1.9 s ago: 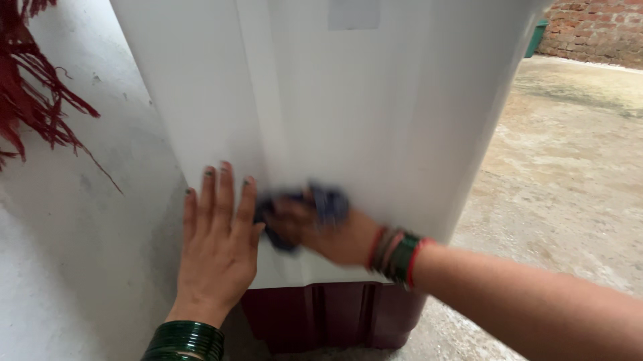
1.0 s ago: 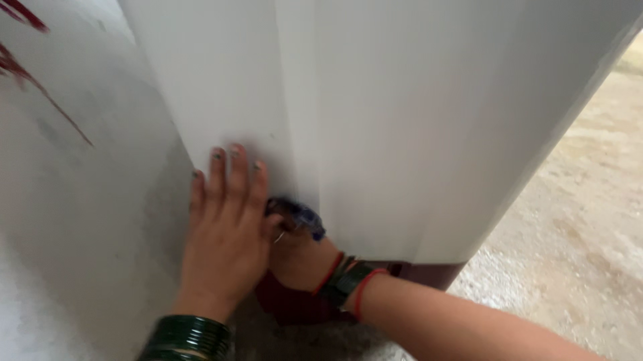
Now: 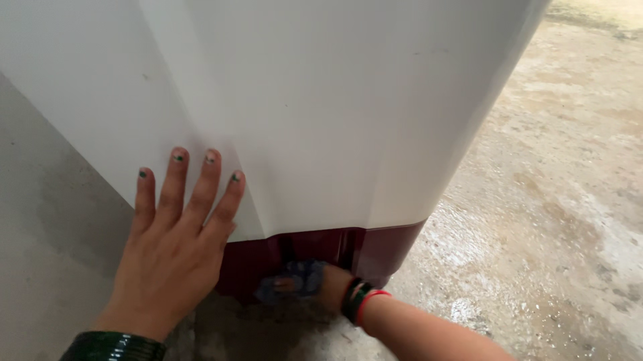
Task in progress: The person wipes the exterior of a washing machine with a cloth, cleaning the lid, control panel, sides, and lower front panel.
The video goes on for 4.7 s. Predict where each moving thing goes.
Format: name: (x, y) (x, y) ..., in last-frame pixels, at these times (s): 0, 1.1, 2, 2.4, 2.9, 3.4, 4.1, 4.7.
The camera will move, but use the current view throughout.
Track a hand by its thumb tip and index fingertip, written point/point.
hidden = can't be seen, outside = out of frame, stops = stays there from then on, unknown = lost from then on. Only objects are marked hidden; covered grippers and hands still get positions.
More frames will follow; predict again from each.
blue patterned cloth: (291, 281) (347, 235) (394, 226) (399, 280) (422, 241) (422, 231) (410, 209) (439, 168)
left hand: (228, 224)/(238, 173) (303, 226)/(289, 162) (385, 215)/(412, 159) (388, 213)/(417, 158) (431, 213)/(454, 152) (423, 211)/(458, 156) (425, 217)/(446, 162) (485, 100)/outside
right hand: (278, 289)/(261, 279) (364, 268)/(338, 250) (383, 265)/(363, 253) (398, 294)/(379, 289) (404, 262)/(405, 220) (378, 260)/(422, 209) (408, 206)/(394, 203) (438, 175)/(422, 163)

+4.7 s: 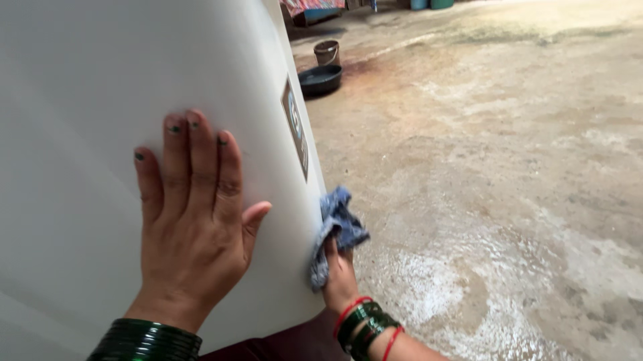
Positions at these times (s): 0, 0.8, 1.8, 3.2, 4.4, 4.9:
blue patterned cloth: (337, 226) (282, 238) outside outside outside outside
left hand: (273, 203)/(226, 129) (27, 118)/outside outside outside outside outside
right hand: (331, 235)/(326, 223) (251, 303)/(209, 280) outside unknown

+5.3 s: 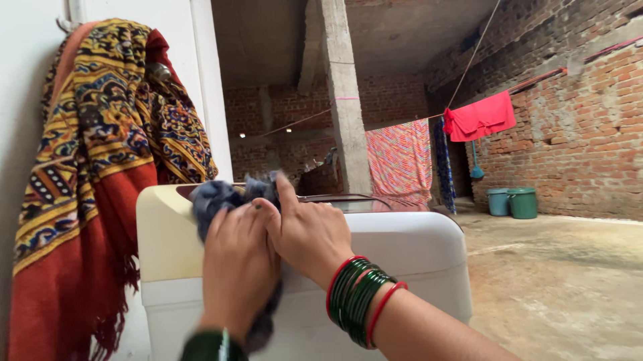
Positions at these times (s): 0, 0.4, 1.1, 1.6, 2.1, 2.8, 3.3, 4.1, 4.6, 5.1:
blue patterned cloth: (233, 206) (273, 230) (340, 203) (346, 200) (402, 256) (423, 288) (425, 274) outside (193, 259) (236, 326)
left hand: (271, 228)/(265, 212) (333, 256)/(294, 222) (397, 225)/(365, 200) (417, 197)/(400, 212) (327, 187)/(313, 178) (346, 216)/(334, 216) (341, 213)/(332, 218) (146, 304)/(159, 266) (37, 295)/(77, 240) (126, 327)/(146, 279)
right hand: (263, 202)/(284, 180) (357, 210)/(367, 215) (390, 184)/(389, 178) (428, 193)/(428, 175) (342, 278)/(341, 226) (344, 329)/(377, 262) (354, 320)/(376, 251) outside (162, 275)/(136, 235) outside/(190, 339)

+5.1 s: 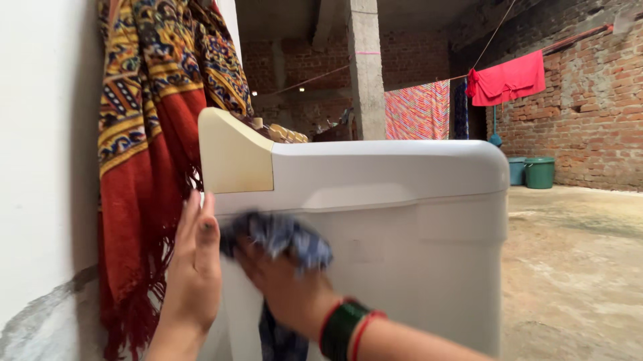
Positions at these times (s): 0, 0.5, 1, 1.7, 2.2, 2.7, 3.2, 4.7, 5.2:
blue patterned cloth: (279, 246) (227, 250) (271, 289) (317, 292) (348, 252) outside (435, 280) (553, 125) (433, 173)
left hand: (204, 220)/(205, 193) (117, 196)/(135, 177) (182, 246)/(186, 208) (267, 301)/(255, 262) (300, 308)/(280, 268) (305, 312)/(277, 276) (361, 299)/(312, 262) (390, 134)/(355, 99) (413, 115)/(372, 139)
right hand: (264, 293)/(240, 253) (248, 194)/(216, 186) (255, 335)/(237, 283) (306, 350)/(289, 292) (339, 294)/(319, 249) outside (405, 307)/(413, 260) (565, 104)/(574, 73) (402, 129)/(391, 143)

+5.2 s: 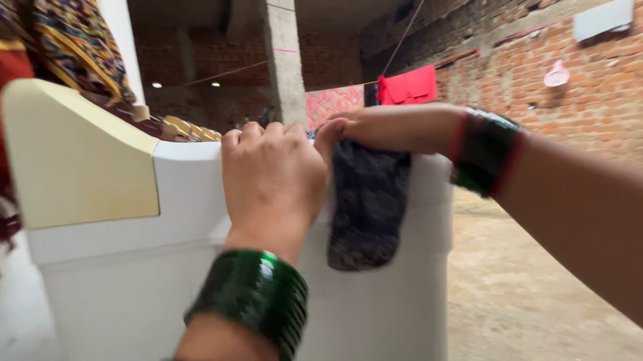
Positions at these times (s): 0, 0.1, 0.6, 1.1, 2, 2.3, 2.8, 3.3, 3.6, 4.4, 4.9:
blue patterned cloth: (367, 191) (372, 195) (343, 144) (360, 81) (376, 25) (317, 100) (284, 106) (268, 139) (259, 114) (159, 39) (167, 102)
left hand: (343, 123)/(293, 151) (340, 122)/(294, 151) (323, 140)/(292, 136) (315, 110)/(299, 103) (301, 110)/(285, 130) (280, 65)/(252, 85) (241, 73)/(206, 85) (220, 48)/(185, 81) (242, 79)/(195, 95) outside outside
right hand: (331, 138)/(317, 154) (351, 140)/(346, 157) (333, 157)/(323, 146) (340, 100)/(330, 85) (384, 8)/(369, 5) (317, 105)/(306, 94) (288, 120)/(267, 110) (239, 155)/(217, 143) (236, 121)/(228, 114) (153, 45)/(135, 32) (129, 112)/(98, 104)

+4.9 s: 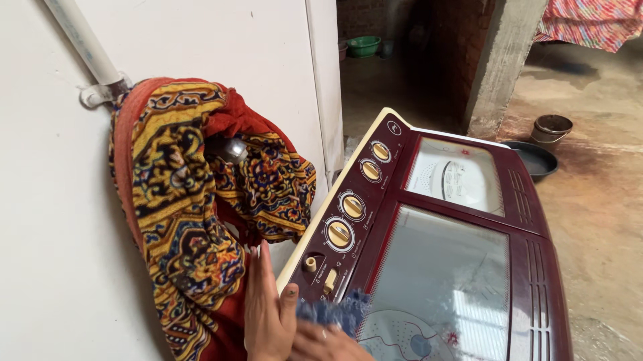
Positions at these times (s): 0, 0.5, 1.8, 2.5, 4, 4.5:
blue patterned cloth: (332, 313) (344, 310) (333, 192) (346, 172) outside outside
left hand: (290, 284)/(260, 244) (304, 284)/(271, 248) (331, 211)/(306, 195) (360, 194)/(334, 179) outside outside
right hand: (308, 359)/(293, 334) (334, 358)/(316, 340) (333, 214)/(321, 197) (355, 184)/(349, 179) outside outside

